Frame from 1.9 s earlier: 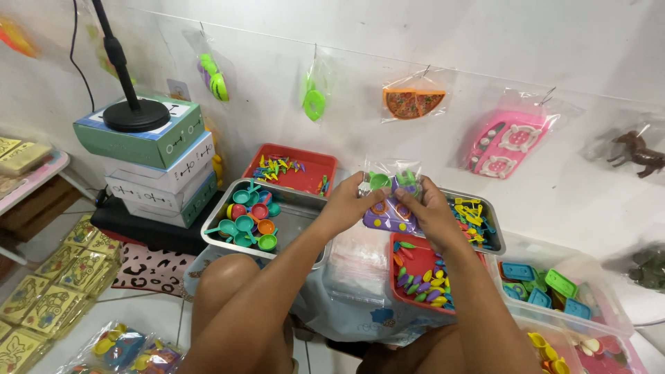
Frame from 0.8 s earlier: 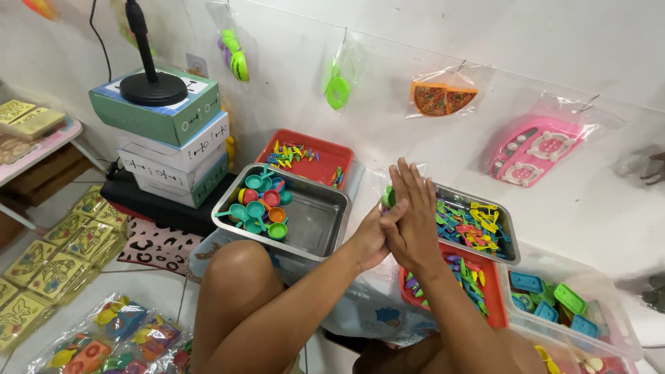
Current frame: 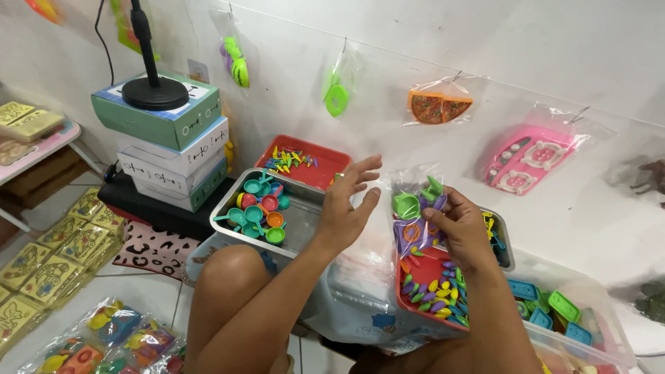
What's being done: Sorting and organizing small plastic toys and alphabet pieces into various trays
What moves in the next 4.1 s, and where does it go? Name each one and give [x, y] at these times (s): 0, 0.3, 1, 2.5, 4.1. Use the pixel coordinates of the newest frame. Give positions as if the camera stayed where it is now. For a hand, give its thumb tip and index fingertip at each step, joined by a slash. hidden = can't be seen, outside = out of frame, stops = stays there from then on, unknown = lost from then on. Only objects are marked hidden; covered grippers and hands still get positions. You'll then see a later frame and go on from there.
clear bag of toys with purple stove: [418, 213] [415, 215] [409, 210] [388, 215] outside
left hand: [378, 192]/[378, 157] [380, 192]/[382, 183] [388, 207]/[390, 173] [396, 240]/[390, 222] outside
right hand: [421, 215]/[427, 187] [422, 222]/[428, 197] [421, 212]/[436, 181] [406, 231]/[408, 220] unknown

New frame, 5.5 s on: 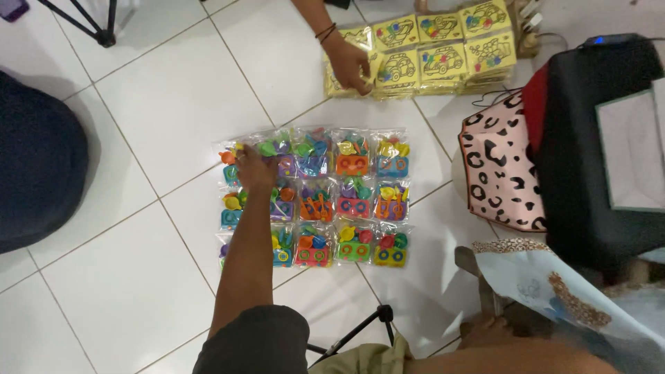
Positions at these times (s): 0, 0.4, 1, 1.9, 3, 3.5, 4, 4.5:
clear bag of toys with purple stove: [277, 154] [236, 189] hidden hidden hidden hidden hidden hidden
left hand: [276, 161]/[246, 147] [287, 141]/[272, 114] outside outside [641, 359]/outside outside outside outside

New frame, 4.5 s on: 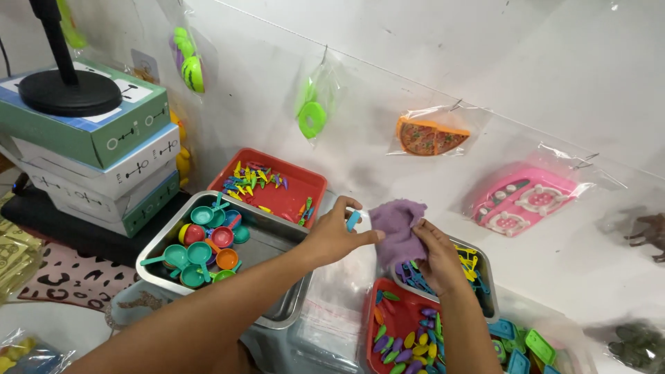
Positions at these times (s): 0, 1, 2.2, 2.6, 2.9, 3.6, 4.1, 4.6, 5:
blue toy stove with yellow burners: [353, 220] [344, 227] [361, 257] [357, 258] [355, 255] [371, 261] [367, 252] [371, 250] [373, 248]
purple cleaning cloth: [398, 231] [346, 264] [372, 276] [367, 276] [357, 279] [389, 290] [441, 233] [379, 268] [375, 278]
left hand: [376, 237]/[358, 210] [361, 230]/[363, 232] [375, 274]/[372, 265] [371, 281]/[370, 271] [372, 278]/[364, 275] [392, 283]/[391, 259] [367, 200]/[388, 231] [386, 221]/[410, 226] [386, 229]/[404, 237]
right hand: [417, 227]/[410, 225] [378, 303]/[387, 255] [403, 266]/[399, 283] [400, 267]/[392, 275] [382, 280]/[384, 268] [408, 277]/[433, 242] [434, 268]/[439, 251] [401, 282]/[400, 246] [395, 289]/[401, 240]

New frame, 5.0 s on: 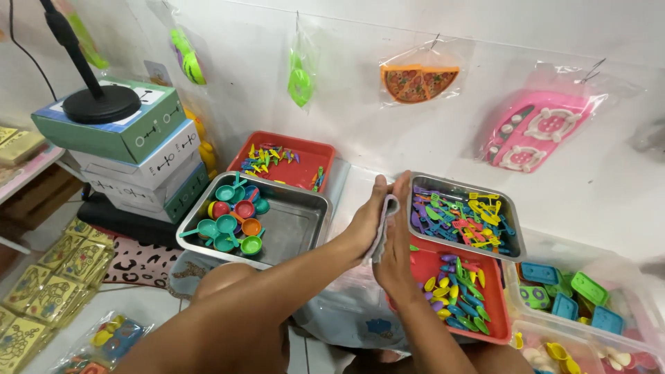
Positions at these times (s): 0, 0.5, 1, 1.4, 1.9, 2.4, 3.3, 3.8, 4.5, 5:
blue toy stove with yellow burners: [371, 193] [373, 190] [376, 192] [371, 204] [377, 197] [383, 190] [380, 190] [381, 247] [387, 224] [386, 216]
purple cleaning cloth: [384, 226] [378, 210] [380, 215] [390, 207] [396, 210] [386, 218] [386, 213] [396, 218] [409, 228] [402, 220]
left hand: [379, 174]/[405, 183] [363, 165]/[389, 160] [366, 163]/[404, 165] [372, 158]/[414, 168] [374, 161]/[429, 177] [360, 156]/[419, 162] [372, 157]/[416, 155] [390, 178]/[425, 188] [413, 197]/[431, 195] [397, 192]/[399, 176]
right hand: [387, 223]/[392, 180] [373, 235]/[363, 214] [371, 239]/[375, 199] [377, 235]/[378, 193] [373, 239]/[376, 194] [369, 248]/[369, 199] [376, 240]/[378, 196] [392, 231]/[403, 188] [392, 227]/[398, 191] [414, 203]/[408, 196]

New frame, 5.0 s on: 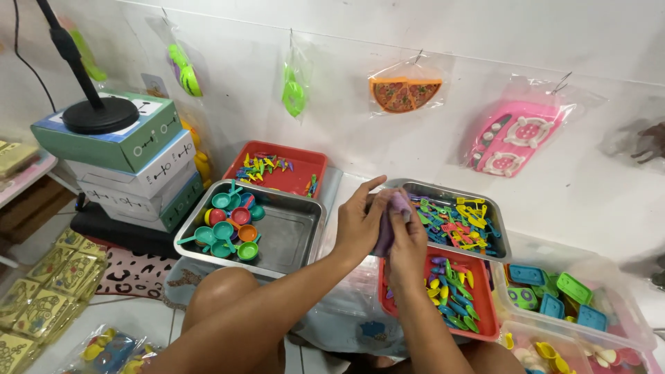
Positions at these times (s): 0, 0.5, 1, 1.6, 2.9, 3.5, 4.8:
blue toy stove with yellow burners: [376, 215] [375, 208] [363, 193] [371, 206] hidden hidden [359, 208]
purple cleaning cloth: [392, 219] [403, 221] [387, 214] [413, 193] [380, 192] [369, 191] [384, 204]
left hand: [386, 192]/[388, 178] [394, 201]/[385, 189] [376, 185]/[373, 178] [361, 170]/[379, 179] [356, 172]/[377, 182] [345, 172]/[371, 175] [342, 167]/[363, 163]
right hand: [402, 203]/[397, 196] [435, 215]/[411, 196] [381, 213]/[381, 196] [405, 212]/[398, 198] [365, 231]/[358, 209] [362, 232]/[353, 206] [384, 233]/[373, 213]

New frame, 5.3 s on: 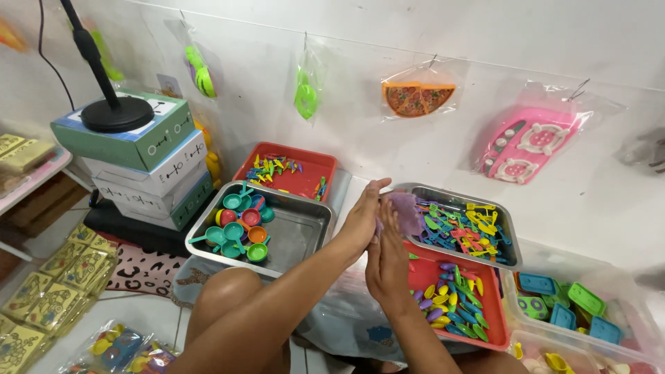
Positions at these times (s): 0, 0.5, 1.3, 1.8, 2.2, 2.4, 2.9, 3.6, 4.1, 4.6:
purple cleaning cloth: [401, 213] [423, 223] [414, 241] [406, 195] [406, 203] stops
small blue toy cup: hidden hidden hidden hidden hidden hidden hidden [521, 369] [544, 365] [435, 229]
left hand: [372, 186]/[391, 181] [391, 194]/[387, 185] [413, 212]/[409, 205] [360, 229]/[360, 216] [358, 242]/[362, 228] [358, 248]/[363, 226] [355, 249]/[363, 225] [350, 247]/[360, 225] [377, 250]/[387, 239] [437, 238]/[451, 217]
right hand: [376, 234]/[372, 210] [458, 216]/[448, 219] [424, 228]/[423, 222] [415, 184]/[417, 183] [431, 210]/[444, 195] [476, 251]/[475, 233] outside outside/[537, 373] [554, 370]/[551, 363] [442, 239]/[446, 228]

